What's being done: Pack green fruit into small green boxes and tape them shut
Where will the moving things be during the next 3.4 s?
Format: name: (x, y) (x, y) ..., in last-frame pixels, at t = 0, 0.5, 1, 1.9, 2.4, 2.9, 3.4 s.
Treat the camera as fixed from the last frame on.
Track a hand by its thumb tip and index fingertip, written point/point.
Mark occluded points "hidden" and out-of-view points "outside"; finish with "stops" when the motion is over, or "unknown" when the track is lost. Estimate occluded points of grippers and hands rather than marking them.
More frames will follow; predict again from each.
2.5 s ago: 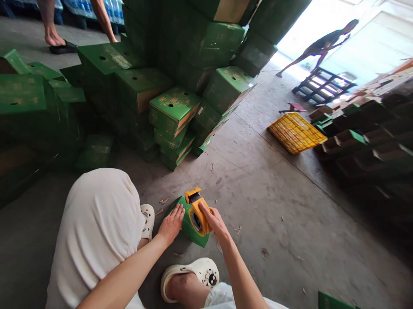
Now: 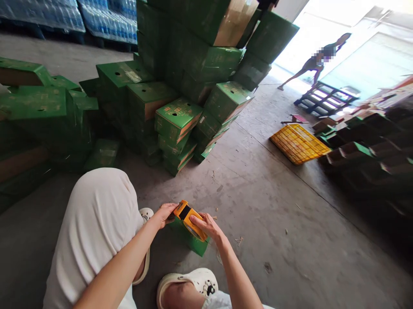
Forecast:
orange tape dispenser: (191, 221) (192, 220) (191, 220) (190, 221) (193, 223) (198, 230) (197, 228)
left hand: (183, 202)/(179, 207) (182, 202)/(178, 208) (183, 204)/(179, 208) (182, 206)/(178, 209) (176, 202)/(176, 204) (164, 197)/(167, 199) (163, 197)/(166, 199)

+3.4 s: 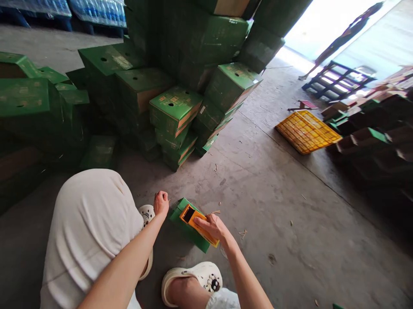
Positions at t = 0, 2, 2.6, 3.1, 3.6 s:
small green cardboard box: (190, 226) hidden (197, 226) (204, 234) (203, 231)
orange tape dispenser: (199, 226) (198, 223) (217, 238) (215, 241) (220, 245)
right hand: (194, 218)/(206, 226) (192, 216)/(206, 224) (207, 232)/(220, 240) (207, 236)/(220, 244) (212, 241)/(223, 247)

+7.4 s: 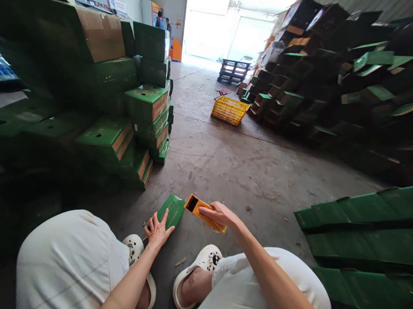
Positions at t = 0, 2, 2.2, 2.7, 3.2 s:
orange tape dispenser: (205, 213) hidden (200, 232) (197, 232) (195, 231)
left hand: (169, 224)/(165, 210) (155, 200)/(156, 202) (156, 202)/(157, 205) (158, 209)/(156, 205) (180, 213)/(183, 202)

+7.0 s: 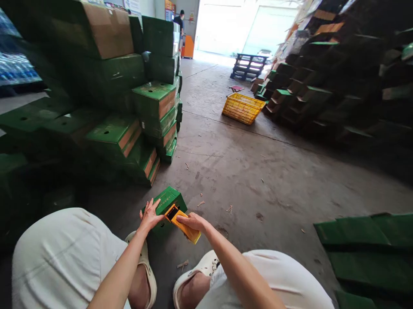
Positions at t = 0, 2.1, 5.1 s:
small green cardboard box: (165, 207) (164, 204) (173, 215)
left hand: (162, 214)/(159, 199) (160, 224)/(156, 196) (170, 234)/(166, 206)

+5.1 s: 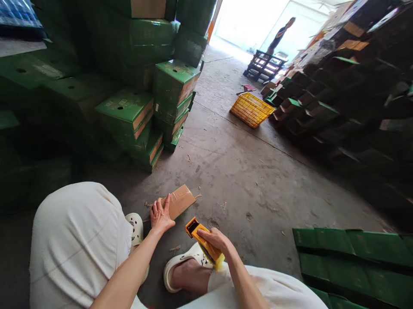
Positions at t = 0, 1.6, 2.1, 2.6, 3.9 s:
small green cardboard box: (174, 204) (166, 190) stops
orange tape dispenser: hidden (185, 218) (181, 217) (181, 220) (201, 209)
left hand: (169, 222)/(168, 195) (161, 207)/(165, 183) (162, 207)/(167, 184) (164, 207)/(168, 185) (163, 188)/(155, 187)

